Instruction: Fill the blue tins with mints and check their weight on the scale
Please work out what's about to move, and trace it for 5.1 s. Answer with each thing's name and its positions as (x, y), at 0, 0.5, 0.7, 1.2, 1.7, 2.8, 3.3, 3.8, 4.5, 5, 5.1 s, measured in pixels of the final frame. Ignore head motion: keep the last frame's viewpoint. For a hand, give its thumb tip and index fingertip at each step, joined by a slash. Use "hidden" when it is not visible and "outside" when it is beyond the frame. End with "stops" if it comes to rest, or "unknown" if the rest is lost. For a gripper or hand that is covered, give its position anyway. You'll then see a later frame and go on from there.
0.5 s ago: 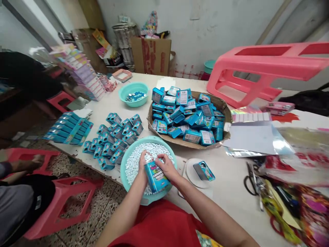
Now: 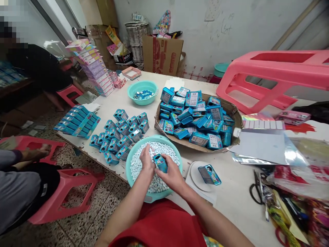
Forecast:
blue mint tin: (160, 163) (165, 163) (163, 165) (165, 161) (164, 159) (174, 161) (164, 164) (164, 162) (162, 160) (165, 159) (165, 159)
left hand: (149, 144)/(150, 149) (149, 141)/(151, 148) (152, 142)/(153, 148) (155, 140)/(156, 145) (155, 140)/(157, 143) (155, 151)/(153, 155) (152, 144)/(153, 150) (153, 140)/(154, 148) (153, 137)/(153, 145) (157, 139)/(157, 147) (158, 139)/(157, 147)
right hand: (157, 170)/(159, 156) (161, 167)/(162, 158) (161, 168)/(161, 160) (162, 165)/(163, 157) (162, 163)/(163, 155) (173, 165)/(175, 158) (163, 168)/(164, 160) (162, 165)/(164, 157) (162, 162)/(163, 156) (164, 162)/(166, 155) (164, 162)/(166, 155)

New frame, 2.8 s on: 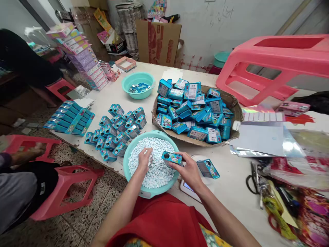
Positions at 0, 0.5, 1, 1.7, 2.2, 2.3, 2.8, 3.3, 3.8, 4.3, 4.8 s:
blue mint tin: (208, 169) (208, 169) (208, 169) (208, 169) (208, 169) (208, 169) (208, 169) (208, 169) (211, 165) (177, 156) (196, 162)
blue mint tin: (172, 158) (163, 161) (163, 159) (161, 157) (164, 156) (164, 156) (241, 169) (252, 195) stops
left hand: (153, 148)/(151, 152) (149, 142)/(150, 148) (150, 137)/(151, 145) (149, 135)/(150, 143) (154, 136)/(154, 145) (155, 136)/(154, 145) (157, 148)/(154, 151) (157, 150)/(156, 153) (163, 151)/(162, 150) (161, 143)/(168, 145) (166, 148)/(165, 146)
right hand: (171, 162)/(173, 154) (162, 166)/(162, 158) (160, 162)/(162, 155) (160, 160)/(161, 153) (163, 160)/(164, 153) (162, 160)/(164, 152) (245, 174)/(254, 169) (246, 192)/(267, 197) (211, 167)/(215, 163) (172, 161)/(175, 153) (196, 166)/(199, 160)

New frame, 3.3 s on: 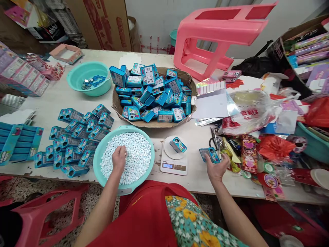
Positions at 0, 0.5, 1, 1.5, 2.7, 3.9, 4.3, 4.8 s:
blue mint tin: (178, 145) (177, 143) (143, 147) (162, 146) (177, 147) (137, 143) (106, 125) (109, 122)
left hand: (125, 147)/(126, 151) (131, 146)/(130, 145) (124, 139)/(132, 139) (131, 143)/(131, 141) (132, 146)/(132, 144) (122, 152)/(123, 141) (109, 130)/(104, 123) (111, 127)/(106, 122)
right hand: (205, 155)/(219, 153) (175, 146)/(179, 141) (137, 153)/(139, 145) (161, 150)/(163, 143) (184, 151)/(185, 145) (136, 149)/(137, 141) (173, 137)/(184, 125) (204, 152)/(210, 149)

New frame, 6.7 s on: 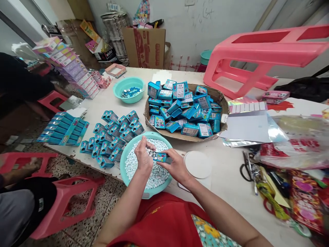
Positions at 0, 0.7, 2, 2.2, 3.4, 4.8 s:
blue mint tin: (161, 158) (198, 161) (201, 164) (186, 157) (204, 165) (197, 157)
left hand: (145, 137)/(148, 147) (150, 155)/(148, 150) (154, 155)/(153, 154) (154, 146)/(161, 147) (153, 151)/(153, 151) (156, 163)/(152, 152)
right hand: (158, 163)/(160, 154) (199, 165)/(202, 160) (201, 169)/(205, 163) (185, 162)/(185, 154) (204, 170)/(209, 164) (194, 163)/(198, 158)

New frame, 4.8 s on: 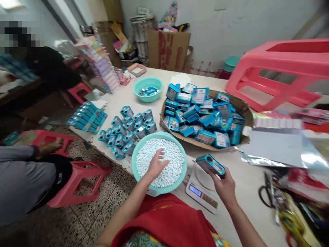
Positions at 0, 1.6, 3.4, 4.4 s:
bunch of upright blue tins: (127, 130) (120, 134) (119, 114) (121, 115)
left hand: (168, 162)/(165, 150) (109, 147)/(100, 136) (104, 125)/(101, 120) (137, 105)/(140, 103)
right hand: (207, 170)/(212, 166) (112, 147)/(124, 135) (113, 139)/(122, 136) (138, 113)/(143, 112)

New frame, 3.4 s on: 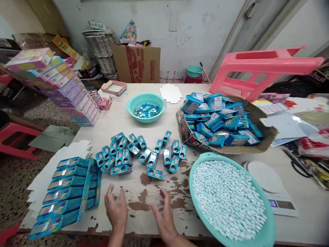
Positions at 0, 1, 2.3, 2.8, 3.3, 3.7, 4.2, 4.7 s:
bunch of upright blue tins: (136, 154) (134, 154) (124, 147) (122, 148) (142, 149) stops
blue mint tin: hidden hidden hidden hidden hidden hidden (256, 138) (312, 149)
left hand: (123, 185)/(112, 178) (154, 132)/(153, 127) (148, 150)/(148, 141) (144, 162)/(150, 154) unknown
right hand: (152, 201)/(159, 186) (162, 142)/(163, 137) (163, 150)/(162, 144) (152, 152)/(153, 148) (274, 226)/(269, 218) outside (257, 141)/(253, 133) (324, 154)/(308, 145)

